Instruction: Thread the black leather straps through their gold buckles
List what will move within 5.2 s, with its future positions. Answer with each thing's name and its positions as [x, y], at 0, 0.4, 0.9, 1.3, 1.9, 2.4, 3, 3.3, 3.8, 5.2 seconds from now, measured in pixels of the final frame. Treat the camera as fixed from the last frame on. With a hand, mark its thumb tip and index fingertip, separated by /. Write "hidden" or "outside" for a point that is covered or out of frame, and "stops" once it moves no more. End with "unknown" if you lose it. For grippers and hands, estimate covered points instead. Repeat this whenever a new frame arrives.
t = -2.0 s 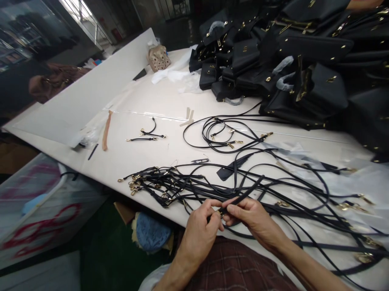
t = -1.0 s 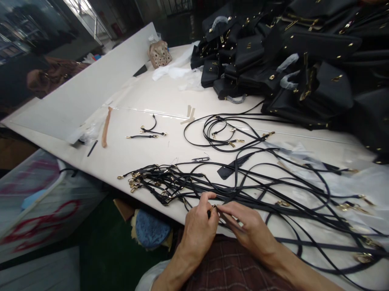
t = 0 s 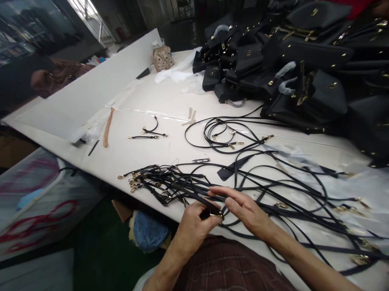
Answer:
long black leather strap: [205, 203] [223, 203] [221, 209] [230, 200] [230, 194] [222, 193] [217, 212] [215, 230] [209, 227] [221, 196]
short black strap with gold buckle: [216, 215] [207, 215] [207, 211] [213, 209] [212, 215] [211, 210] [208, 210] [187, 198] [195, 207] [215, 211]
left hand: [219, 217]/[220, 209] [211, 220]/[212, 208] [212, 215]/[212, 206] [217, 213]/[216, 206] [218, 216]/[212, 213] [210, 210]/[211, 209] [207, 213]/[210, 206] [188, 197]/[182, 192] [195, 202]/[197, 205] [219, 215]/[218, 203]
right hand: [224, 201]/[212, 191] [224, 195]/[226, 210] [227, 221]/[215, 198] [219, 201]/[216, 204] [221, 193]/[222, 199] [213, 201]/[215, 207] [212, 203]/[214, 208] [220, 229]/[218, 238] [217, 226]/[208, 242] [214, 185]/[203, 190]

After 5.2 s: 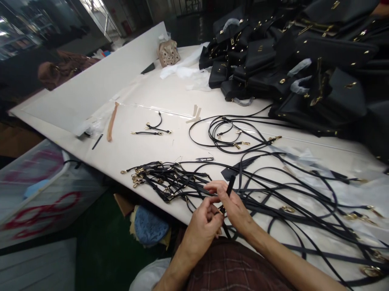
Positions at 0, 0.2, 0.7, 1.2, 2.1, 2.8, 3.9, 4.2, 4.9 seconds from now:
long black leather strap: [227, 196] [232, 196] [241, 198] [237, 197] [239, 200] [213, 222] [201, 205] [195, 208] [226, 210]
short black strap with gold buckle: [219, 211] [219, 215] [223, 220] [211, 215] [218, 212] [216, 212] [213, 215] [210, 224] [206, 216]
left hand: [224, 216]/[223, 203] [218, 212]/[225, 211] [225, 218]/[222, 225] [217, 214]/[217, 220] [219, 213]/[218, 202] [224, 215]/[216, 196] [228, 221]/[228, 219] [225, 228]/[227, 210] [216, 220]/[212, 215]
right hand: [220, 185]/[207, 189] [239, 169]/[219, 177] [251, 170]/[232, 175] [231, 202]/[226, 200] [225, 210]/[220, 208] [219, 208]/[218, 211] [215, 200]/[202, 194] [199, 215]/[191, 206] [234, 208]/[245, 216]

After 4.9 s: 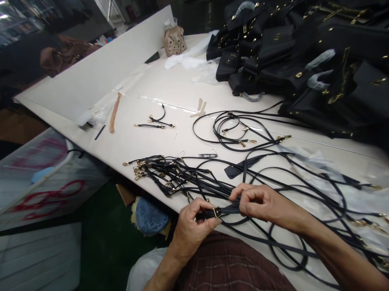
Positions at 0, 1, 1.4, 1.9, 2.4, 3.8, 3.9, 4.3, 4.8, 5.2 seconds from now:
long black leather strap: [230, 210] [230, 212] [228, 216] [223, 211] [226, 218] [224, 216] [223, 218] [227, 221] [222, 215] [231, 226]
short black strap with gold buckle: [208, 214] [214, 216] [214, 218] [210, 214] [214, 221] [210, 217] [210, 219] [215, 232] [238, 201] [218, 219]
left hand: [218, 220]/[215, 214] [223, 222]/[219, 216] [225, 226]/[220, 219] [216, 220]/[213, 213] [220, 228]/[218, 223] [202, 210]/[198, 218] [204, 212]/[198, 226] [213, 230]/[202, 237] [198, 222]/[193, 237] [228, 227]/[232, 222]
right hand: [239, 209]/[250, 218] [233, 212]/[240, 220] [230, 215]/[243, 219] [222, 213]/[229, 221] [224, 219]/[234, 228] [213, 223]/[212, 214] [213, 226]/[211, 217] [219, 248]/[214, 230] [253, 182]/[241, 174] [224, 210]/[214, 206]

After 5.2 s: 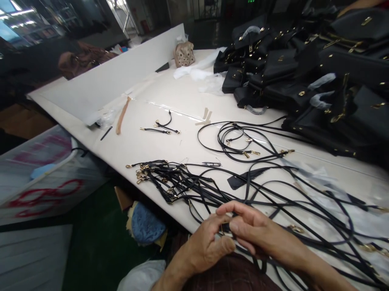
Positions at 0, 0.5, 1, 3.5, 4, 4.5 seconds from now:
long black leather strap: [237, 238] [245, 211] [241, 211] hidden hidden hidden
short black strap with gold buckle: [224, 230] [155, 194] [161, 187] hidden hidden hidden
short black strap with gold buckle: [168, 129] [168, 129] [168, 129] [168, 129] [166, 131] [189, 146]
curved short black strap with gold clasp: [170, 120] [170, 120] [170, 120] [170, 120] [170, 120] [182, 127]
left hand: [235, 239]/[237, 234] [156, 190]/[156, 197] [185, 188]/[186, 185] [188, 153]/[191, 151] [183, 136]/[182, 134] [192, 150]/[190, 145]

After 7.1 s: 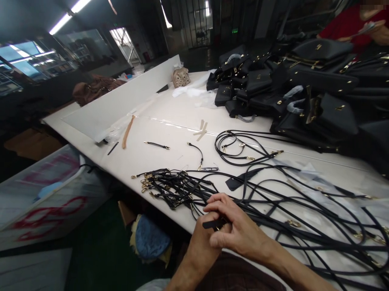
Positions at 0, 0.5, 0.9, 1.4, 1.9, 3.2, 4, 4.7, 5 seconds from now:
long black leather strap: [214, 224] [236, 195] [237, 193] [236, 194] [235, 193] [209, 203] [229, 200] [225, 198] [229, 200]
short black strap with gold buckle: [217, 227] [226, 216] [222, 207] [219, 206] [220, 203] [221, 196] [211, 201] stops
left hand: [229, 225]/[233, 229] [227, 213]/[233, 219] [225, 211]/[228, 222] [222, 212]/[226, 209] [222, 211]/[225, 204] [221, 200]/[222, 202] [219, 212]/[218, 204] [219, 217]/[219, 205] [220, 215]/[219, 207]
right hand: [211, 237]/[205, 212] [242, 176]/[232, 179] [230, 198]/[226, 199] [231, 193]/[229, 199] [228, 194]/[228, 207] [225, 200]/[221, 201] [235, 194]/[235, 201] [223, 202]/[230, 209] [225, 202]/[232, 208]

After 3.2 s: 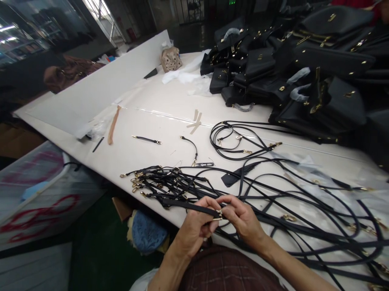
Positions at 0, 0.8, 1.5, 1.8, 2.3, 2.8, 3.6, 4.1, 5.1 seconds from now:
long black leather strap: [204, 210] [226, 207] [221, 204] [226, 207] [223, 213] [216, 218] [212, 224] [205, 233] [209, 226]
short black strap with gold buckle: [218, 215] [206, 215] [210, 218] [208, 218] [209, 221] [204, 218] [230, 218] [228, 218] [217, 221]
left hand: [217, 209]/[218, 209] [215, 219]/[213, 209] [215, 225]/[215, 211] [216, 223]/[215, 214] [218, 226]/[217, 218] [211, 215]/[208, 211] [196, 220]/[198, 240] [192, 223]/[201, 227] [199, 227]/[200, 236]
right hand: [222, 206]/[217, 205] [233, 204]/[233, 210] [219, 210]/[227, 218] [221, 210]/[229, 216] [220, 217]/[229, 220] [212, 230]/[207, 216] [225, 225]/[226, 222] [219, 230]/[220, 223] [216, 227]/[224, 234]

